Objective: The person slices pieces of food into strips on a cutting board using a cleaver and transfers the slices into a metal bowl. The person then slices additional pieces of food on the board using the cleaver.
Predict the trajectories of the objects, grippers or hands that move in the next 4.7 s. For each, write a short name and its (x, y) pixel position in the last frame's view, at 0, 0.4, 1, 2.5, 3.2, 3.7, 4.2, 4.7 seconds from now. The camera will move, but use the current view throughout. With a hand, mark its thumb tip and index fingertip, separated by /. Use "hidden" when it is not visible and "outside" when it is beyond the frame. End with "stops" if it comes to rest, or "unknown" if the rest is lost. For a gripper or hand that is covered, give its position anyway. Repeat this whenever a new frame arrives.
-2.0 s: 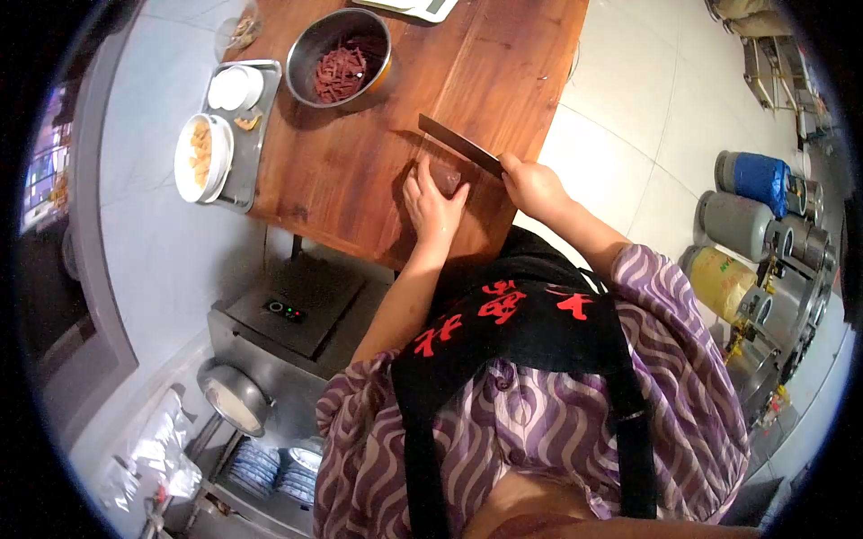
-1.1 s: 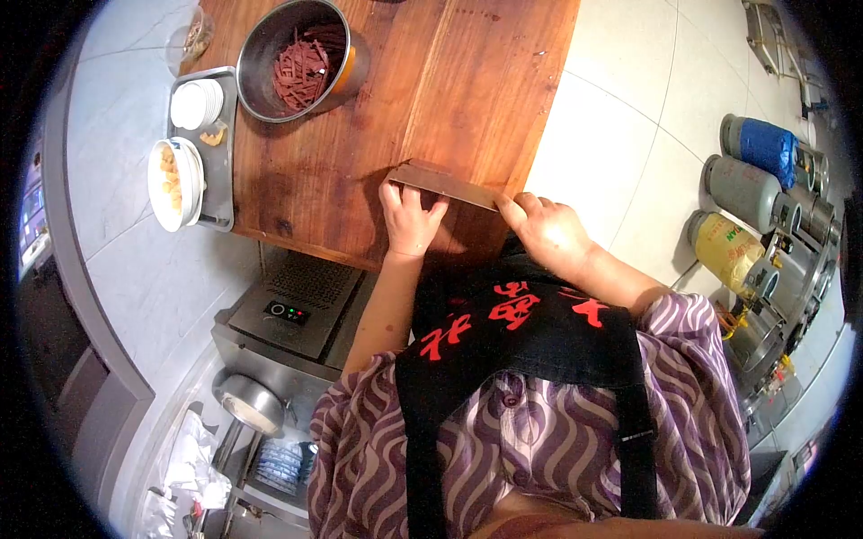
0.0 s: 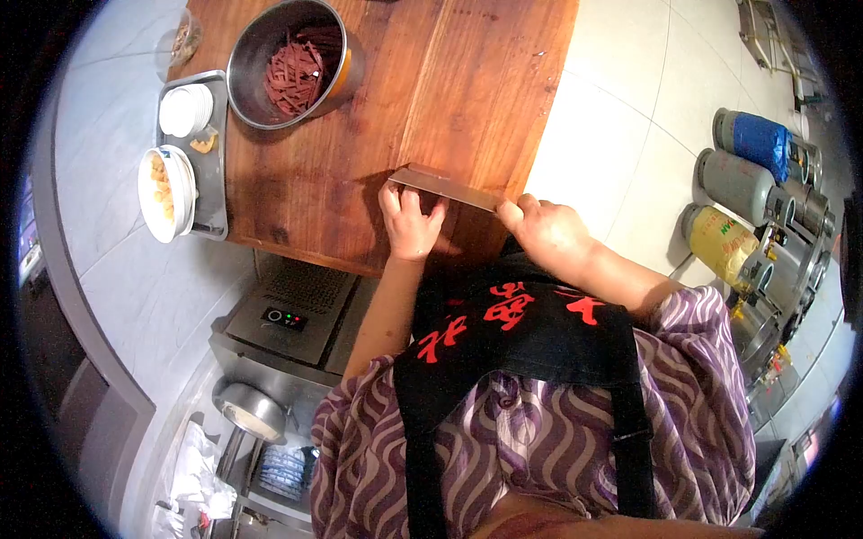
metal cleaver: (446, 187) (431, 178) (442, 197) (437, 165) (443, 197) (441, 196) (437, 160) (443, 203)
right hand: (525, 225)/(516, 209) (504, 209)/(499, 196) (519, 230)/(509, 212) (501, 196)/(495, 184) (519, 233)/(508, 216) (517, 231)/(510, 218) (505, 197)/(498, 185) (519, 236)/(509, 220)

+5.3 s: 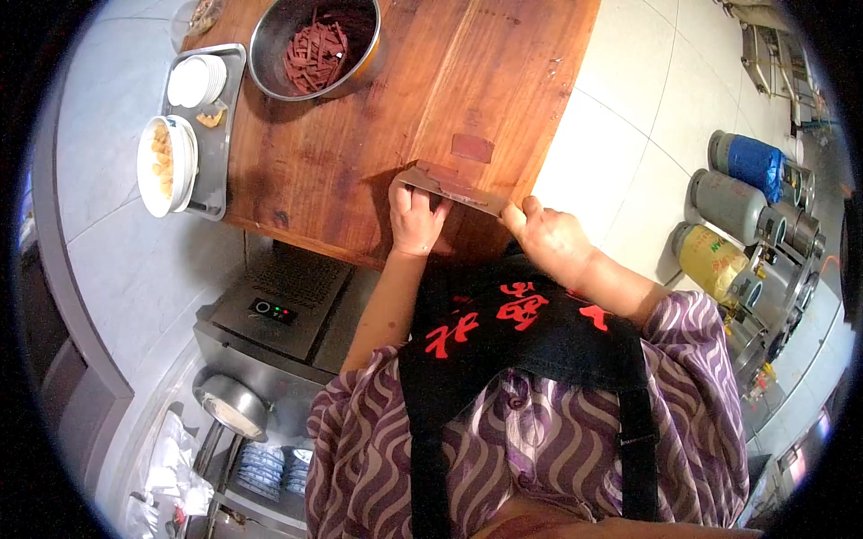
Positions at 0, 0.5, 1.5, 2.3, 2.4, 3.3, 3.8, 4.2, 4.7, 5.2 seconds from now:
metal cleaver: (453, 190) (452, 156) (450, 194) (444, 187) (448, 196) (435, 180) (448, 195) (448, 199) (442, 191) (433, 175)
dark red food block: (436, 201) (438, 180) (435, 204) (434, 200) (432, 205) (432, 196) (430, 206) (430, 207) (430, 203) (431, 192)
right hand: (526, 228)/(520, 214) (515, 190)/(506, 179) (523, 228)/(517, 216) (516, 221)/(506, 205) (521, 232)/(511, 216) (504, 211)/(495, 196) (522, 227)/(512, 212) (525, 235)/(514, 217) (515, 225)/(506, 210) (505, 210)/(499, 197)

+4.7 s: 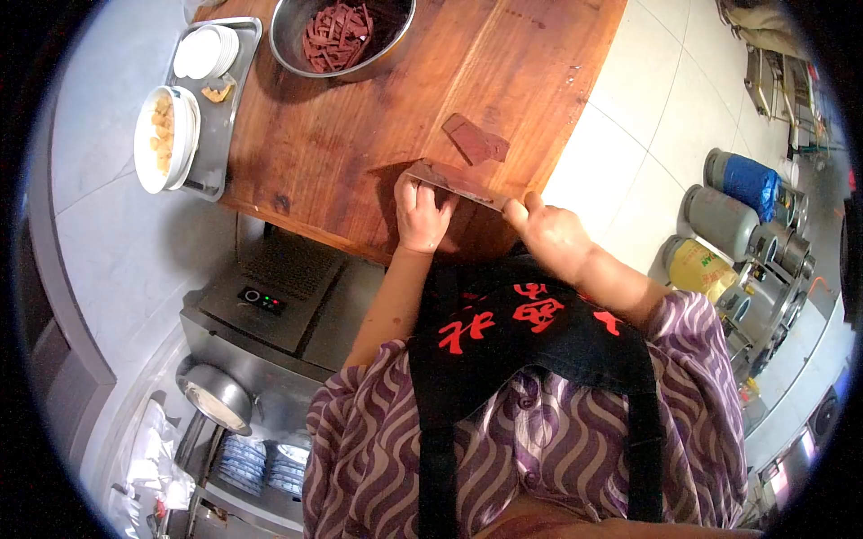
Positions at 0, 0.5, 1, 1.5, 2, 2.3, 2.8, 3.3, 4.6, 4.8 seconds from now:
metal cleaver: (457, 185) (450, 168) (460, 193) (452, 184) (464, 157) (456, 193) (457, 195) (454, 190) (469, 194) (476, 202)
dark red food block: (441, 197) (444, 185) (441, 201) (441, 196) (443, 176) (440, 200) (439, 201) (439, 197) hidden hidden
left hand: (450, 196)/(433, 169) (455, 194)/(435, 175) (454, 195)/(432, 170) (450, 194)/(430, 172) (453, 190)/(432, 174) (449, 192)/(429, 173) (451, 192)/(428, 170) (451, 192)/(430, 170) (488, 207)/(455, 174) (466, 202)/(439, 169)
right hand: (528, 224)/(520, 209) (520, 209)/(515, 195) (530, 233)/(525, 221) (521, 224)/(514, 209) (518, 196)/(519, 183) (526, 230)/(519, 214) (513, 233)/(519, 217) (523, 228)/(517, 214) (511, 243)/(496, 226) (514, 244)/(500, 226)

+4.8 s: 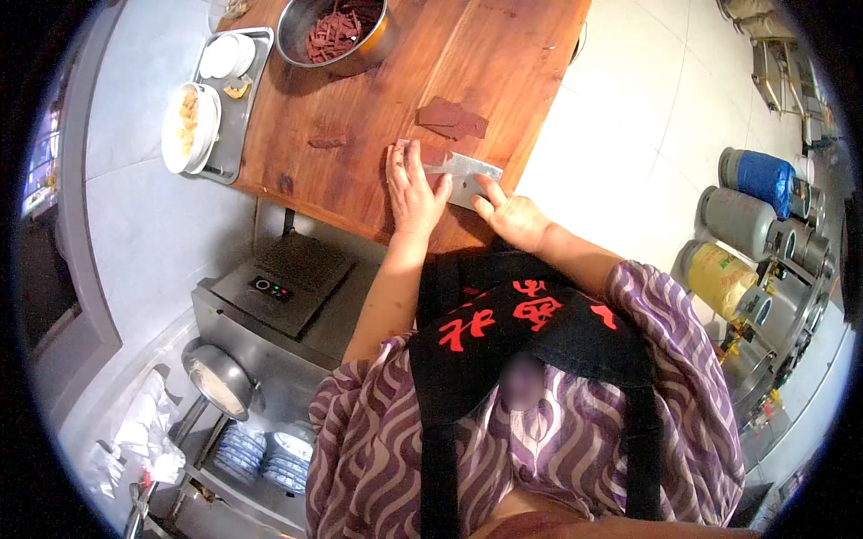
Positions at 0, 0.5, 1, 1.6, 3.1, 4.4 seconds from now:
metal cleaver: (456, 175) (468, 183) (534, 196) (518, 100) (520, 91) (529, 88)
left hand: (445, 175)/(414, 141) (458, 156)/(421, 126) (424, 157)/(403, 136) (421, 174)/(432, 169) (421, 150)/(419, 133) (431, 134)/(445, 120)
right hand: (496, 216)/(480, 198) (503, 221)/(495, 207) (588, 241)/(578, 223) (554, 155)/(550, 129) (552, 144)/(549, 123) (558, 142)/(556, 122)

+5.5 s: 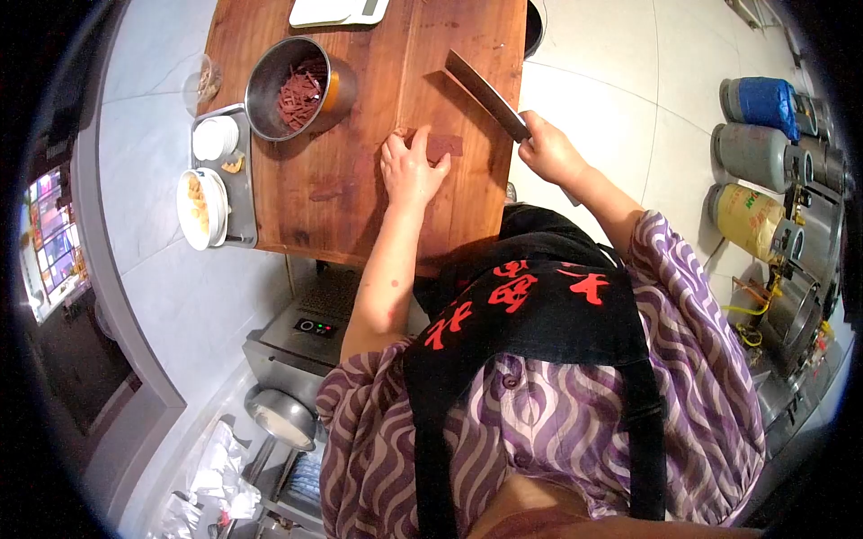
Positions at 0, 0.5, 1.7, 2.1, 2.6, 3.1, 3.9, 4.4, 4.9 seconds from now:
metal cleaver: (485, 96) (487, 94) (448, 134) (447, 134) (446, 141) (446, 135) (440, 151) stops
dark red food block: (429, 209) (429, 209) (431, 156) (428, 161) (420, 177) stops
left hand: (443, 157)/(425, 126) (441, 151)/(417, 123) (448, 177)/(447, 163) (444, 182)/(442, 164) (440, 167)/(438, 158) (437, 164)/(437, 157) (436, 175)/(437, 166) stops
right hand: (527, 140)/(523, 122) (527, 139)/(523, 126) (514, 150)/(503, 141) (513, 150)/(510, 145) (517, 156)/(509, 148) (515, 153)/(505, 147) (506, 165)/(497, 157) stops

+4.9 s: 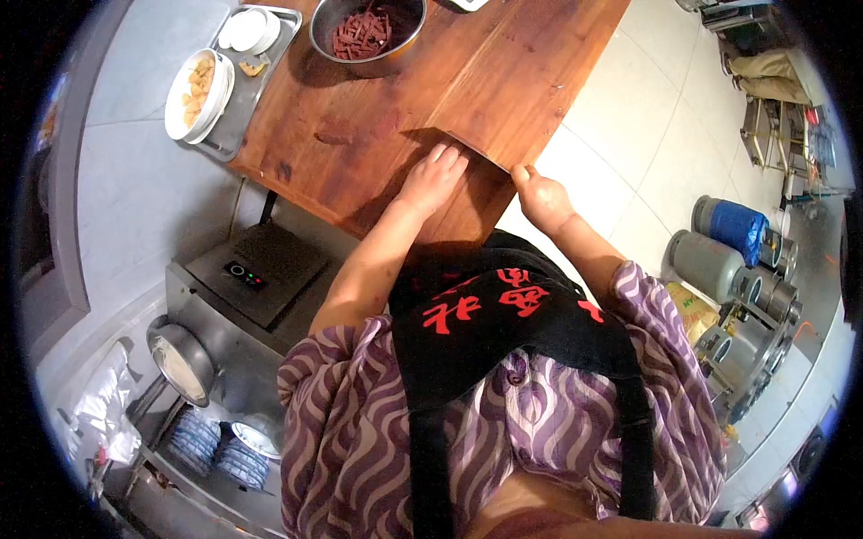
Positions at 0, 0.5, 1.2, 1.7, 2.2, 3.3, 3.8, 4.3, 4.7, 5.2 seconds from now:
left hand: (456, 170)/(461, 160) (454, 174)/(460, 162) (451, 176)/(459, 164) (454, 175)/(461, 160) (449, 178)/(458, 163) (456, 173)/(460, 157) (454, 174)/(457, 161) (453, 175)/(455, 162) (453, 180)/(456, 158) (437, 186)/(440, 168)

